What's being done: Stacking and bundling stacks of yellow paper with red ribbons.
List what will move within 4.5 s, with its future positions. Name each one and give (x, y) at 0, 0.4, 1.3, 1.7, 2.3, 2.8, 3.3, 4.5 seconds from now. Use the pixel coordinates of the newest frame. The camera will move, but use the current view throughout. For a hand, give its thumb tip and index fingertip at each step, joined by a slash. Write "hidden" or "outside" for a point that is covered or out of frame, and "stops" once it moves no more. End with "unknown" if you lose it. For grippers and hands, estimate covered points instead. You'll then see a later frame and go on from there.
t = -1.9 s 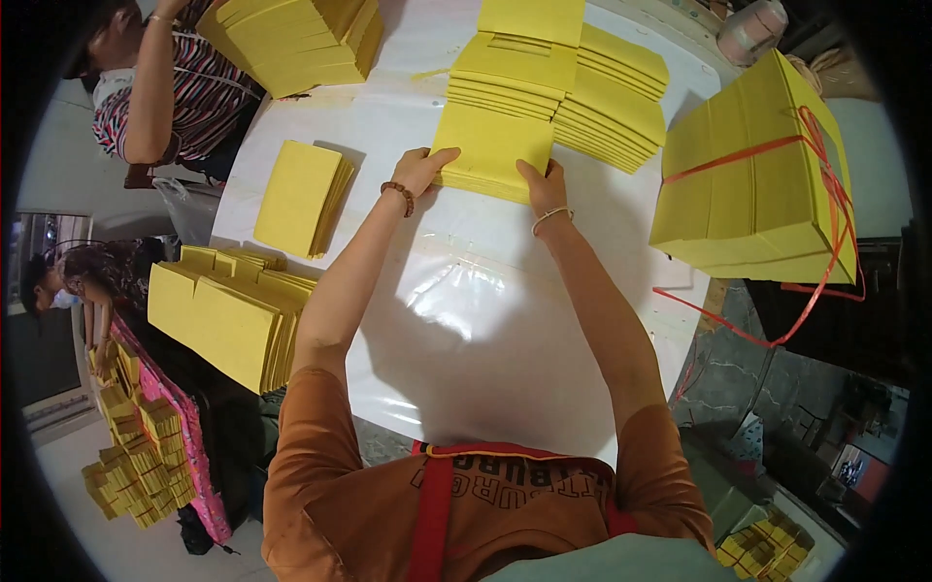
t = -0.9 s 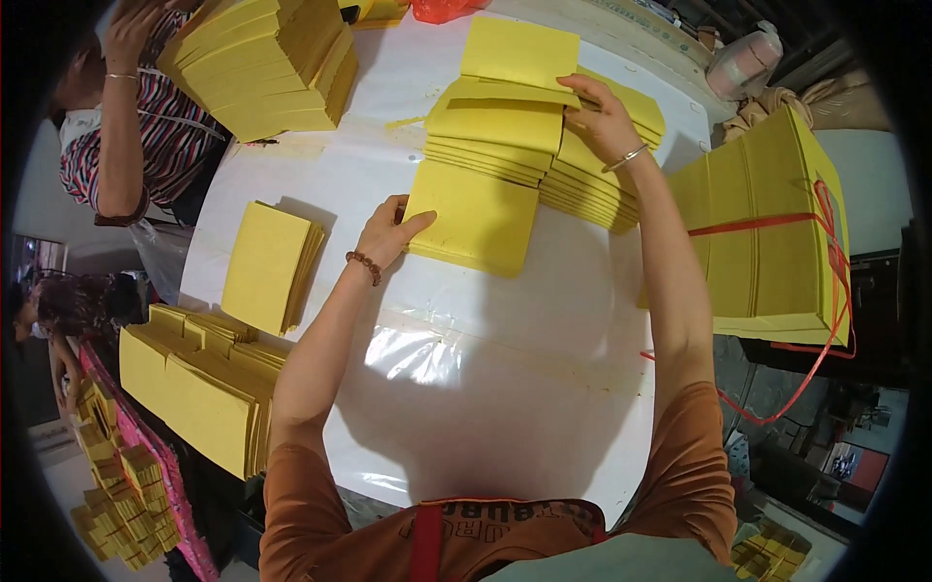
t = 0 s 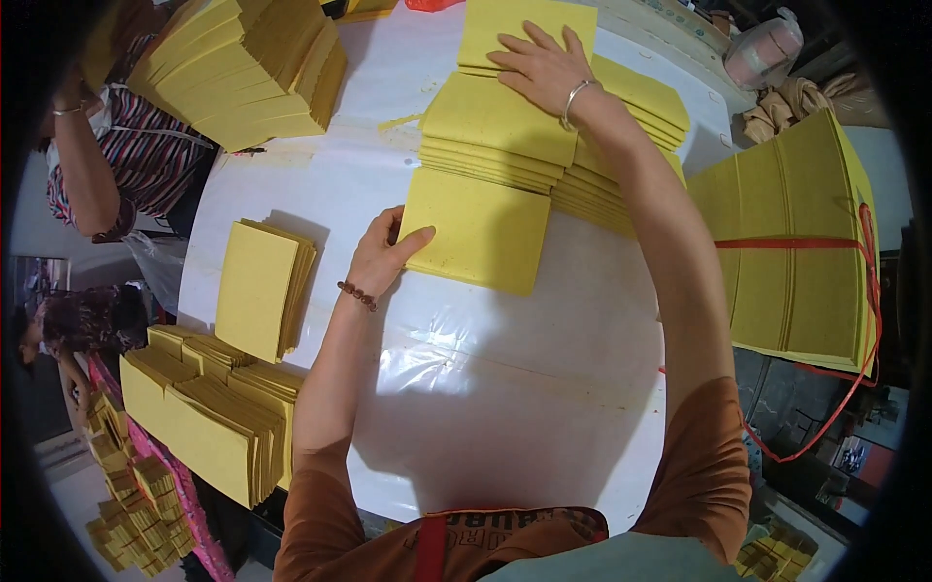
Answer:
red ribbon: (862, 244) (862, 244) (862, 244) (862, 244) (862, 244) (862, 244) (862, 244) (836, 227)
folded yellow paper packet: (524, 44) (517, 68) (513, 58) (532, 41) stops
left hand: (431, 229)/(417, 214) (427, 235)/(412, 217) (407, 160)/(388, 144) (464, 268)/(521, 246) (464, 247)/(523, 230) (463, 249)/(521, 227) (460, 254)/(511, 224) (839, 219)/(839, 198)
right hand: (509, 76)/(491, 38) (483, 101)/(492, 69) (521, 101)/(505, 60) (527, 102)/(501, 57) (530, 89)/(505, 50) (545, 118)/(532, 72) (604, 215)/(580, 182) (852, 237)/(846, 205)

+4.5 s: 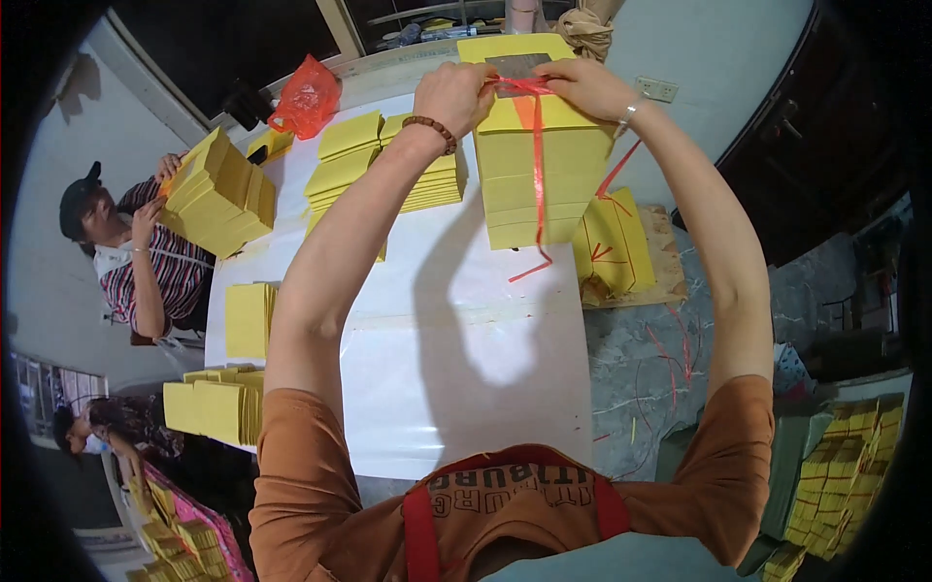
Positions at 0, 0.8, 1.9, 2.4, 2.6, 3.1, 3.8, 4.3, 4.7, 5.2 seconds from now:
red ribbon: (530, 87) (553, 76) (663, 166) (525, 357) (537, 302) stops
thick yellow paper stack with silver foil square: (536, 124) (536, 124) (536, 124) (536, 124) (536, 124) (534, 164) (528, 164) (525, 154) (532, 147) (529, 141)
left hand: (489, 86)/(492, 75) outside (353, 6)/(382, 22) (570, 409)/(583, 399) (569, 368)/(580, 354) (513, 213)/(464, 165) (506, 203)/(470, 162) (505, 192)/(465, 149) (488, 167)/(438, 150) (483, 151)/(477, 149)
right hand: (552, 78)/(543, 67) (532, 73)/(534, 85) (758, 111)/(743, 114) (633, 273)/(622, 277) (647, 275)/(647, 276) (573, 202)/(573, 184) (575, 183)/(580, 169) (574, 174)/(579, 160) (572, 174)/(580, 157) (563, 201)/(587, 174)

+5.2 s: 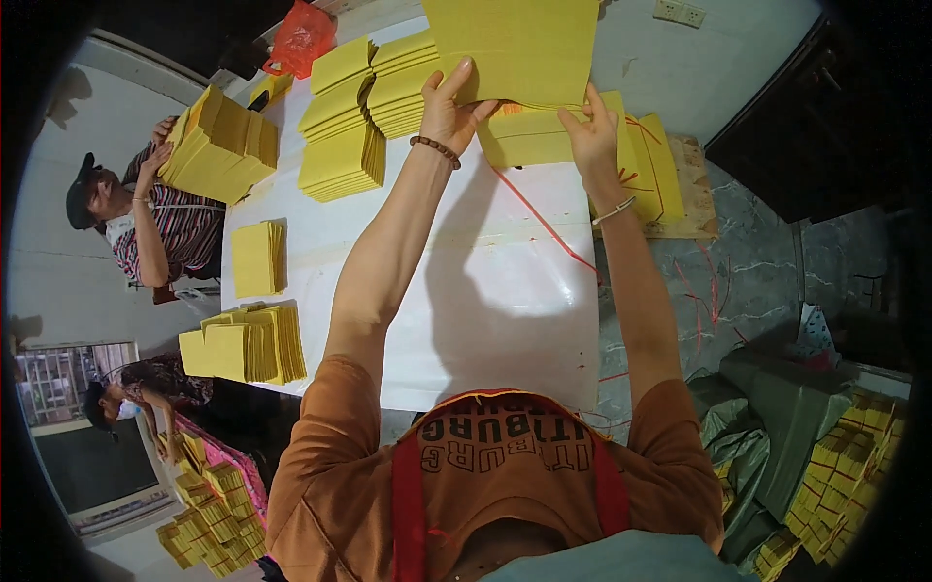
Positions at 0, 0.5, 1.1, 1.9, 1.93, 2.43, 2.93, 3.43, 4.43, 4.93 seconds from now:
red ribbon: (543, 221) (543, 221) (543, 221) (543, 221) (543, 221) (543, 221) (543, 221) (543, 221) (531, 215) (496, 115)
thick yellow paper stack with silver foil square: (515, 49) (507, 23) (497, 11) (441, 13) (435, 11) (345, 173) (455, 346) (471, 365) (485, 348) (485, 348)
left hand: (464, 62)/(463, 63) (457, 61)/(439, 70) outside outside outside (233, 256)/(252, 209) (416, 375)/(410, 315) (403, 351)/(419, 316) (471, 167)/(472, 166) outside/(453, 6)
right hand: (559, 111)/(586, 84) (534, 88)/(515, 84) (596, 77)/(532, 72) (534, 15)/(495, 17) (529, 13)/(492, 15) (469, 164)/(427, 164) (540, 318)/(517, 311) (564, 318)/(568, 302) (609, 138)/(592, 148) (572, 95)/(553, 100)

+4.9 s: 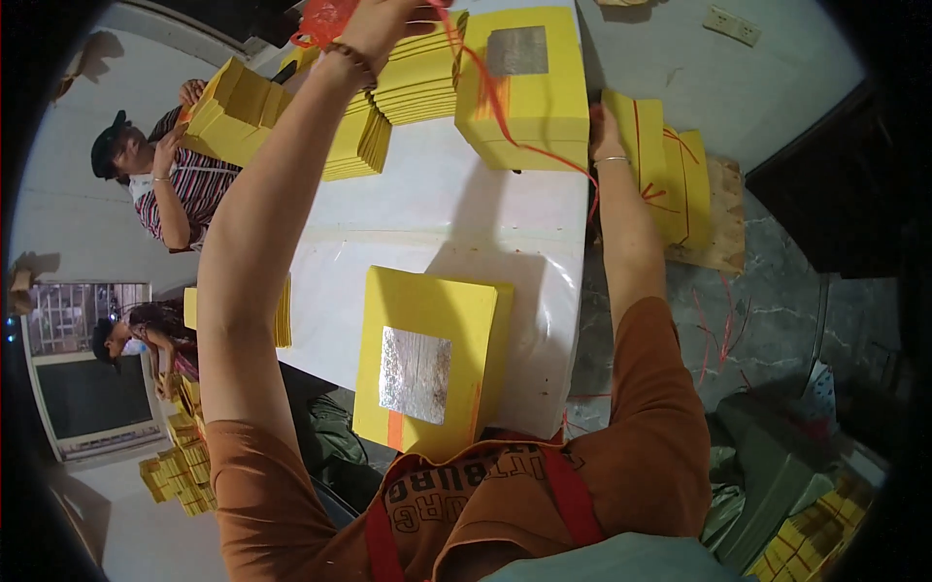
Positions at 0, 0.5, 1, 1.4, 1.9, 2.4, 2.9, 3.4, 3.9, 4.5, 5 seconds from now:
red ribbon: (498, 113) (617, 105) (617, 49) (551, 80) (564, 83) (539, 66) (549, 86) (549, 81) (555, 52) (531, 60) (437, 291)
left hand: outside (606, 37)/(617, 25) (525, 43)/(518, 39) (544, 28)/(553, 27) (538, 23)/(530, 22) (480, 28)/(486, 29) (569, 27)/outside (540, 60)/(544, 60) (550, 41)/(554, 29) (502, 43)/(490, 28) (366, 244)/(388, 219)
right hand: (599, 99)/(579, 101) (561, 36)/(556, 25) (571, 20)/(542, 21) (551, 33)/(549, 25) (569, 32)/(586, 31) (600, 42)/(584, 60) (541, 56)/(540, 56) (556, 41)/(552, 40) (552, 38)/(561, 33) (584, 70)/(592, 63) outside

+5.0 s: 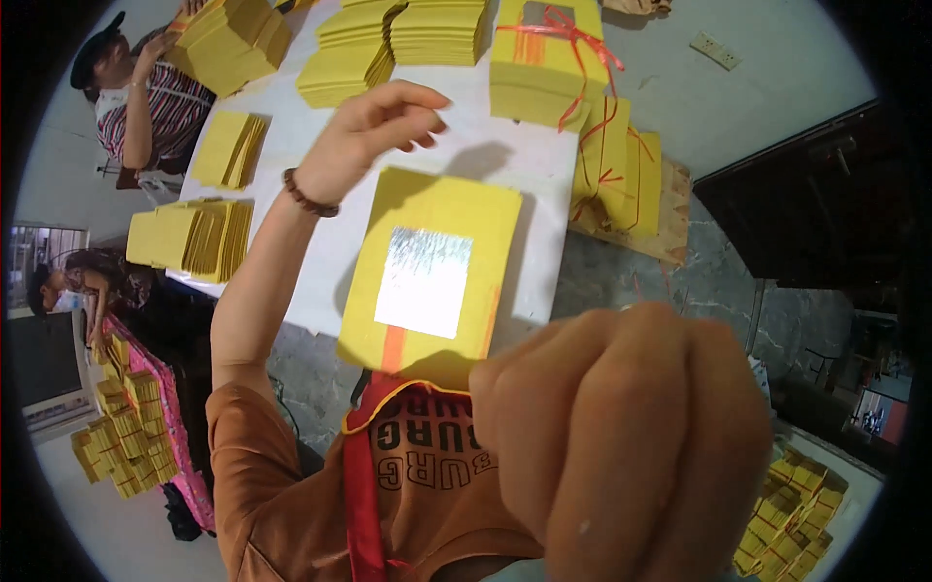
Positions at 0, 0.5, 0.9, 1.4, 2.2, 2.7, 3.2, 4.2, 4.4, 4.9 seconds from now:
thick yellow paper stack with silver foil square: (430, 276) (430, 276) (430, 276) (436, 275) (465, 245) (495, 221) (451, 246) stops
left hand: (425, 118)/(443, 105) (355, 229)/(366, 219) (343, 252)/(375, 224) (347, 267)/(391, 253) (387, 272)/(413, 263) (406, 242)/(431, 227) (411, 334)/(426, 298) (401, 281)/(405, 277) (401, 282)/(402, 281) (401, 286)/(399, 287)
right hand: (712, 555)/(586, 503) outside (527, 346)/(487, 293) (523, 294)/(514, 259) (520, 284)/(506, 267) (536, 269)/(530, 247) (485, 337)/(484, 302) (494, 313)/(488, 289) (491, 325)/(488, 291) (492, 329)/(486, 290)

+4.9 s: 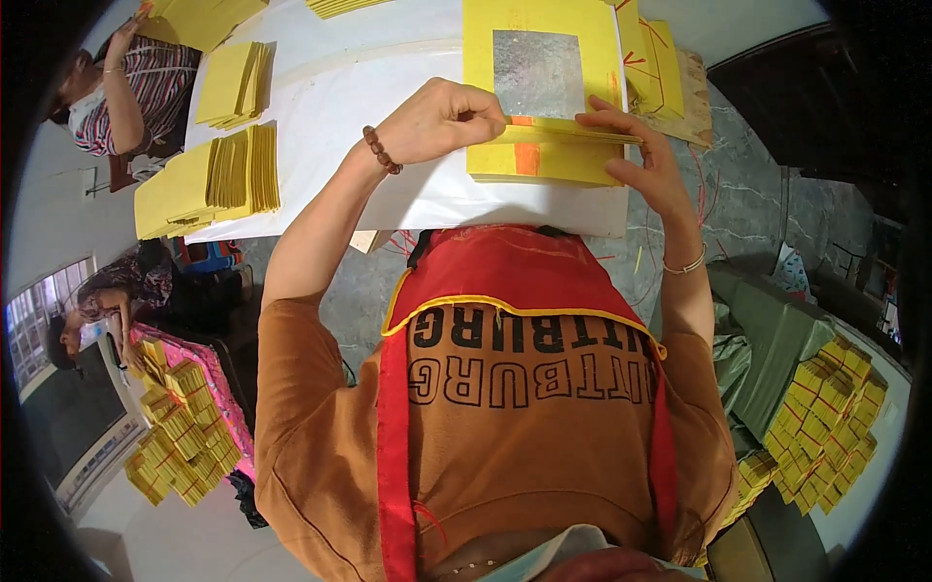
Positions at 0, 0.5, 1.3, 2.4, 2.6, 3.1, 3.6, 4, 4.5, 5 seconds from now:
folded yellow paper packet: (543, 89) (546, 75) (543, 76) (539, 69) (533, 60) (543, 59) (537, 63) outside outside outside
left hand: (495, 130)/(490, 137) (477, 116)/(509, 92) (474, 75)/(465, 86) (551, 162)/(578, 96) (552, 175)/(566, 106) (547, 138)/(568, 74) (547, 105)/(565, 58) outside outside (347, 2)/outside
right hand: (604, 161)/(587, 124) (604, 130)/(596, 102) (602, 97)/(605, 72) (598, 85)/(601, 66) (575, 107)/(592, 62) (560, 123)/(567, 80) (593, 108)/(582, 69) (574, 128)/(578, 81) (579, 138)/(582, 91) (575, 135)/(578, 91)

